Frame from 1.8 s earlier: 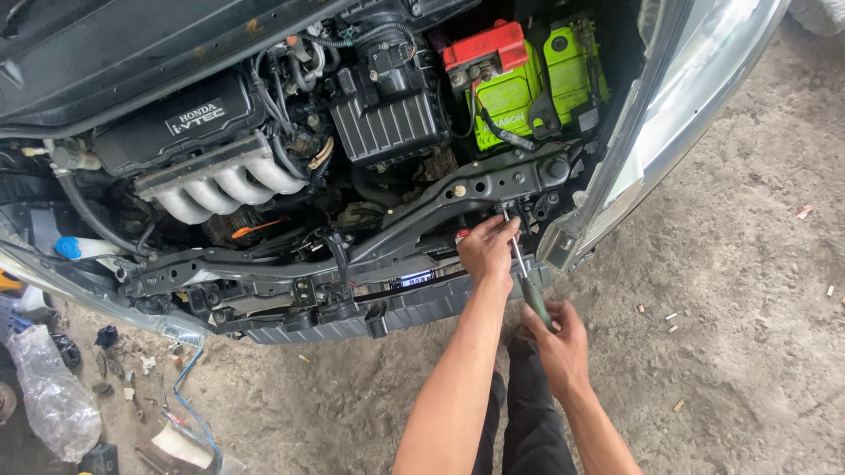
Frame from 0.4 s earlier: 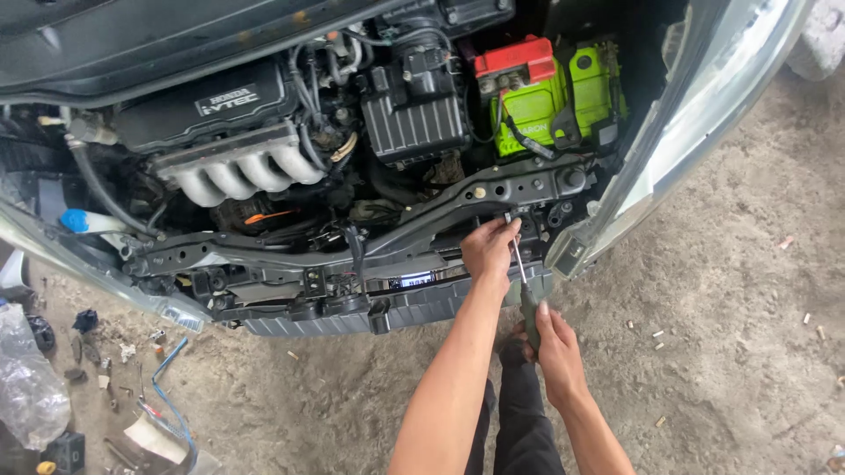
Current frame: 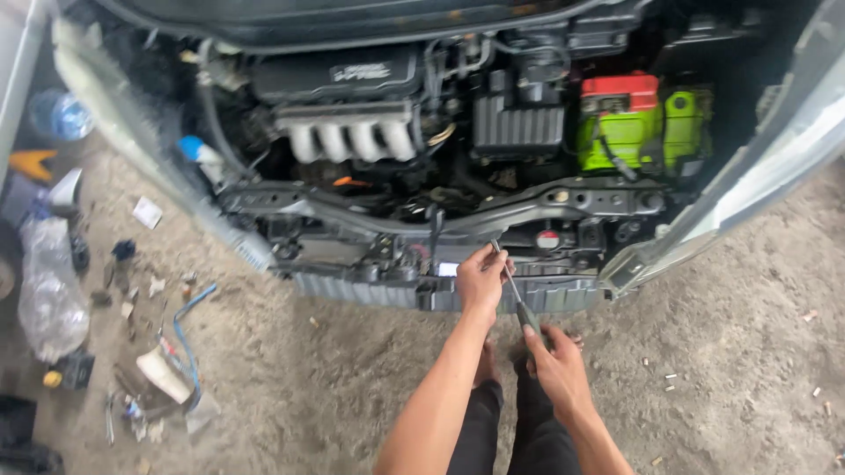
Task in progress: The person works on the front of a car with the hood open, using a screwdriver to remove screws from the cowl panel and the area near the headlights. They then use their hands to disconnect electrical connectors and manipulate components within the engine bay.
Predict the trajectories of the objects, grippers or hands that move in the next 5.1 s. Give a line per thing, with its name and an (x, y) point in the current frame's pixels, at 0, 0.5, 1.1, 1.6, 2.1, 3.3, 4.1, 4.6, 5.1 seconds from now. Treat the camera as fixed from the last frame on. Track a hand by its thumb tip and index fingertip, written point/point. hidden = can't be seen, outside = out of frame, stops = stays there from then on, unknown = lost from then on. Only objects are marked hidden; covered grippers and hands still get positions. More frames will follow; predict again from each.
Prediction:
green-handled screwdriver: (519, 302) (451, 308) (383, 262) (377, 257) (374, 248) hidden hidden (369, 242) (368, 238)
left hand: (505, 252)/(505, 247) (429, 286)/(425, 271) (393, 261)/(390, 248) (384, 250)/(385, 238) (385, 249)/(389, 243) (380, 244)/(388, 240) stops
right hand: (528, 328)/(525, 341) (442, 342)/(455, 317) (355, 273)/(362, 249) (349, 265)/(357, 243) (337, 226)/(369, 233) (331, 238)/(363, 231) (338, 224)/(367, 231) (338, 242)/(365, 228) (342, 217)/(376, 209)

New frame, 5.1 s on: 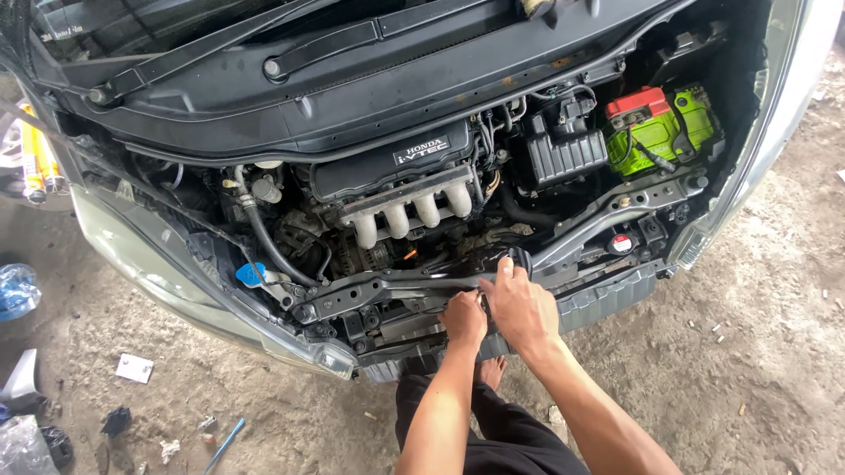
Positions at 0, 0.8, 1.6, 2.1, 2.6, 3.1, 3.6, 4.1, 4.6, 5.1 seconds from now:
green-handled screwdriver: (483, 297) (486, 300) (487, 296) (446, 312) (326, 313) (323, 313) (316, 309) (297, 310) stops
left hand: (479, 300)/(479, 295) (479, 300)/(479, 294) (479, 302)/(481, 294) (446, 304)/(450, 294) (332, 311)/(328, 302) (329, 308)/(331, 300) (321, 310)/(326, 303) (316, 313)/(322, 307) (323, 311)/(327, 303) (325, 311)/(328, 303)
right hand: (482, 283)/(508, 264) (491, 292)/(504, 277) (480, 298)/(506, 298) (426, 327)/(445, 319) (289, 335)/(308, 316) (278, 335)/(300, 318) (260, 317)/(297, 318) (248, 317)/(282, 316) (260, 316)/(294, 307) (246, 318)/(287, 301)

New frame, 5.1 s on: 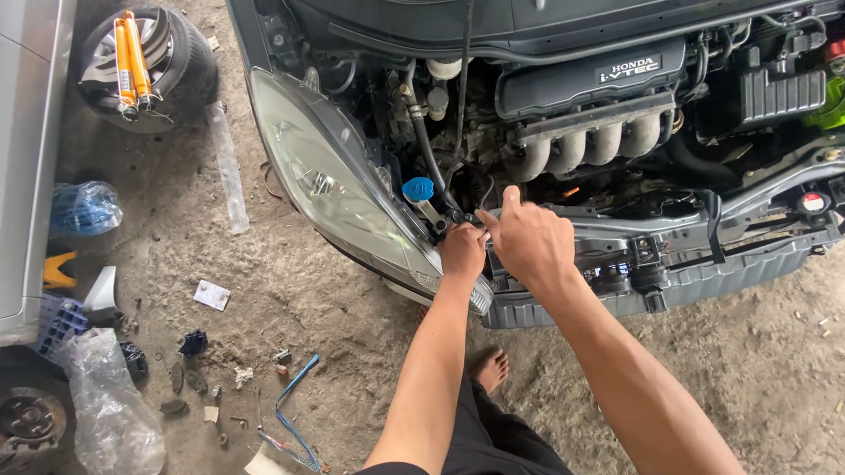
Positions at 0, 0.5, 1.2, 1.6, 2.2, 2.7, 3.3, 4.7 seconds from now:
green-handled screwdriver: (488, 230) (490, 230) (490, 226) (493, 226) (503, 227) (551, 288) (544, 304) (544, 299)
left hand: (486, 239)/(486, 232) (487, 237)/(485, 236) (487, 236)/(488, 231) (485, 237)/(488, 230) (487, 237)/(491, 230) (513, 258)/(507, 230) (527, 250)/(526, 251) (525, 245)/(521, 248)
right hand: (479, 215)/(513, 205) (491, 228)/(511, 199) (488, 209)/(513, 193) (487, 203)/(518, 204) (506, 221)/(535, 213) (555, 316)/(566, 306) (552, 323)/(553, 321) (556, 313)/(554, 321)

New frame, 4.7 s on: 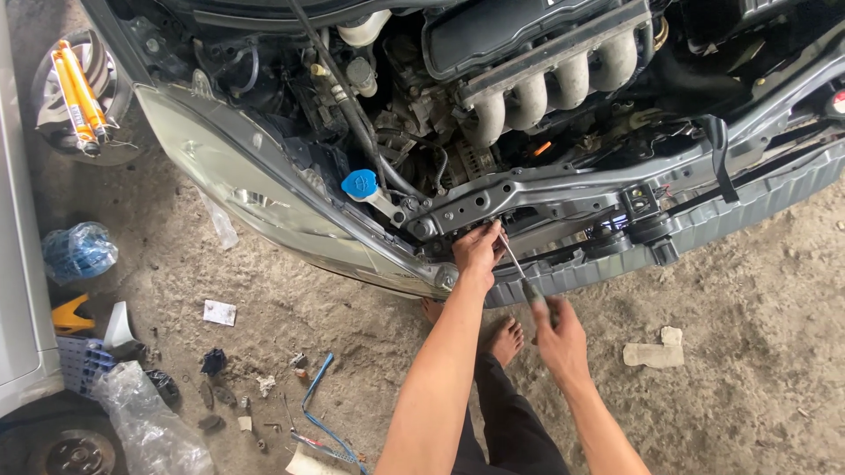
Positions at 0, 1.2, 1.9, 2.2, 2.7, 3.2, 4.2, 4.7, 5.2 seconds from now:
green-handled screwdriver: (526, 281) (527, 282) (522, 286) (506, 295) (495, 296) (497, 296) (498, 296) (490, 302) (484, 303)
left hand: (498, 220)/(496, 224) (499, 221)/(494, 225) (500, 223)/(495, 226) (491, 241)/(498, 243) (477, 242)/(483, 242) (480, 241)/(483, 241) (479, 239)/(482, 238) (473, 252)/(473, 247) (466, 252)/(475, 259)
right hand: (536, 300)/(539, 307) (528, 309)/(544, 309) (527, 303)/(532, 307) (515, 312)/(507, 319) (503, 311)/(497, 320) (495, 324)/(511, 323) (498, 317)/(508, 311) (505, 318)/(502, 342) (502, 319)/(496, 338)

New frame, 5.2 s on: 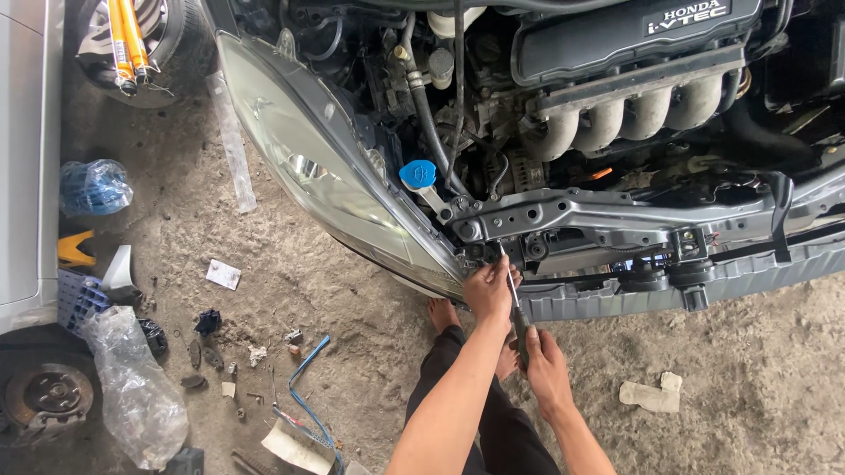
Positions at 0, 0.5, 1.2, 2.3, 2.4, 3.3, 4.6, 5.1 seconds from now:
green-handled screwdriver: (516, 310) (515, 309) (516, 309) (523, 310) (521, 309) (505, 279) (481, 245) (480, 243)
left hand: (507, 257)/(514, 265) (506, 257)/(509, 261) (510, 255)/(510, 262) (511, 255)/(508, 260) (510, 255)/(507, 260) (484, 270)/(481, 252) (479, 252)/(480, 250) (480, 252)/(480, 249)
right hand: (532, 329)/(521, 347) (520, 330)/(515, 339) (535, 327)/(518, 342) (544, 324)/(526, 336) (534, 325)/(531, 330) (506, 297)/(513, 273) (478, 245)/(487, 220) (469, 239)/(498, 232)

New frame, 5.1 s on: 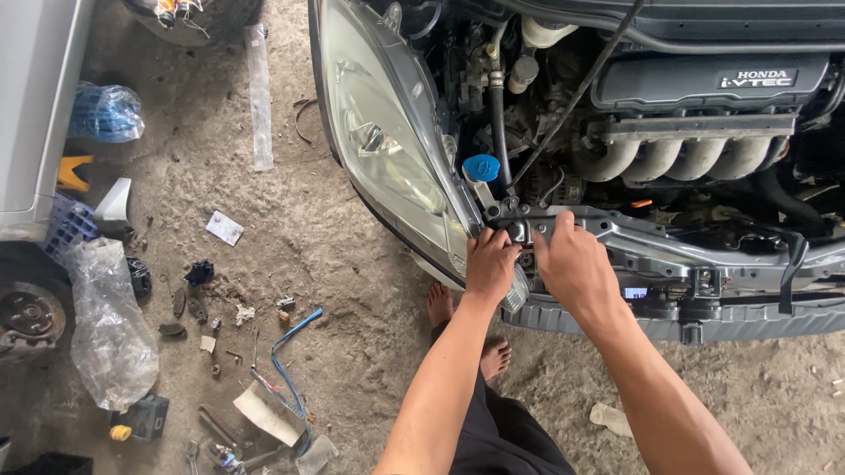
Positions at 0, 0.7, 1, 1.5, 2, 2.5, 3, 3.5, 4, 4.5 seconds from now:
green-handled screwdriver: (528, 244) (560, 215) (560, 209) (558, 181) (545, 185) (541, 190) (552, 188) (585, 199) (573, 205) (577, 201)
left hand: (517, 254)/(517, 251) (536, 212)/(529, 207) (535, 210)/(529, 207) (530, 206)/(529, 204) (528, 206)/(529, 206) (529, 209)/(528, 207) (527, 213)/(529, 207) (548, 204)/(545, 201) (547, 212)/(543, 208) (555, 207)/(548, 202)
right hand: (532, 237)/(558, 237) (568, 228)/(563, 207) (568, 221)/(568, 197) (553, 184)/(565, 165) (542, 172)/(572, 161) (543, 190)/(554, 167) (546, 173)/(579, 172) (592, 208)/(594, 190) (581, 215)/(582, 197) (584, 179)/(603, 191)

